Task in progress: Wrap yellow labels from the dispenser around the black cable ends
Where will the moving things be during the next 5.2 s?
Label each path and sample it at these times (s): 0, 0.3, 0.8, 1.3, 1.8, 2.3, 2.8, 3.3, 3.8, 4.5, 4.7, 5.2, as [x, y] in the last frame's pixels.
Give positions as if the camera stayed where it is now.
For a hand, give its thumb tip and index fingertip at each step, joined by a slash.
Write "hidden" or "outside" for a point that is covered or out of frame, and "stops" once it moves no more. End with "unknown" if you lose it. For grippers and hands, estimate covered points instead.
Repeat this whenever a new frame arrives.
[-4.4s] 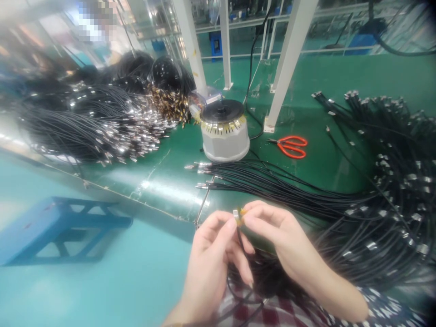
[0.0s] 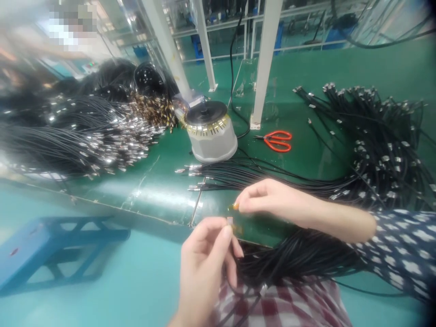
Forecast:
black cable with metal connector: [232, 251] [229, 243] [231, 245] [231, 241] [238, 247] [237, 248] [239, 251] [239, 251] [232, 252] hidden hidden hidden
yellow label: [237, 230] [231, 225] [232, 222] [231, 221] [231, 223] [232, 223] [234, 227] [233, 224] [225, 221] hidden hidden hidden
yellow label: [234, 207] [232, 208] [233, 211] [234, 208] [234, 207] [234, 209] [229, 211] [225, 209] [236, 197] [241, 199] [243, 200] [248, 202]
black cable with metal connector: hidden hidden hidden hidden hidden hidden hidden hidden hidden [232, 188] [227, 205] [231, 232]
left hand: [231, 227]/[231, 232] [227, 222]/[225, 227] [226, 222]/[228, 228] [237, 229]/[230, 234] [236, 226]/[232, 241] [236, 227]/[233, 241] [245, 233]/[233, 239] [237, 227]/[238, 245] [230, 224]/[231, 234] [165, 227]/[166, 234] [197, 206]/[201, 200] [229, 222]/[234, 228]
right hand: [239, 207]/[241, 215] [233, 225]/[238, 227] [236, 219]/[243, 228] [236, 219]/[243, 226] [235, 218]/[244, 229] [235, 219]/[243, 228] [234, 222]/[243, 233] [231, 219]/[235, 227] [242, 203]/[244, 212] [251, 186]/[253, 194] [254, 202]/[256, 208] [254, 207]/[259, 207]

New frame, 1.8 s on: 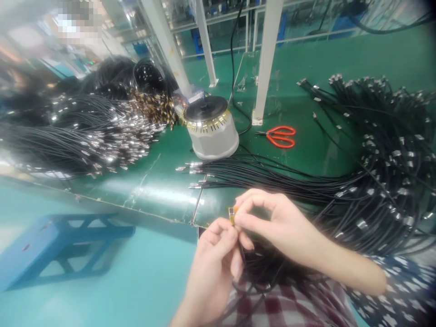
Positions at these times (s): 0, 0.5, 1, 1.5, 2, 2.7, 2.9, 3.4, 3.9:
yellow label: [236, 205] [235, 208] [230, 210] [226, 208] [237, 195] [243, 197] [245, 198] [249, 200] [239, 220]
black cable with metal connector: hidden hidden hidden hidden hidden [233, 186] [228, 203] [232, 231] [240, 236]
left hand: [238, 225]/[234, 241] [237, 226]/[234, 240] [247, 233]/[235, 238] [238, 226]/[240, 244] [231, 223]/[233, 233] [166, 225]/[168, 232] [197, 204]/[202, 198] [230, 221]/[236, 227] [239, 231]/[235, 213]
right hand: [236, 217]/[245, 229] [236, 218]/[244, 227] [236, 221]/[245, 232] [232, 218]/[237, 226] [243, 202]/[246, 211] [253, 184]/[255, 192] [257, 200]/[258, 206] [256, 206]/[261, 206] [237, 219]/[252, 210]

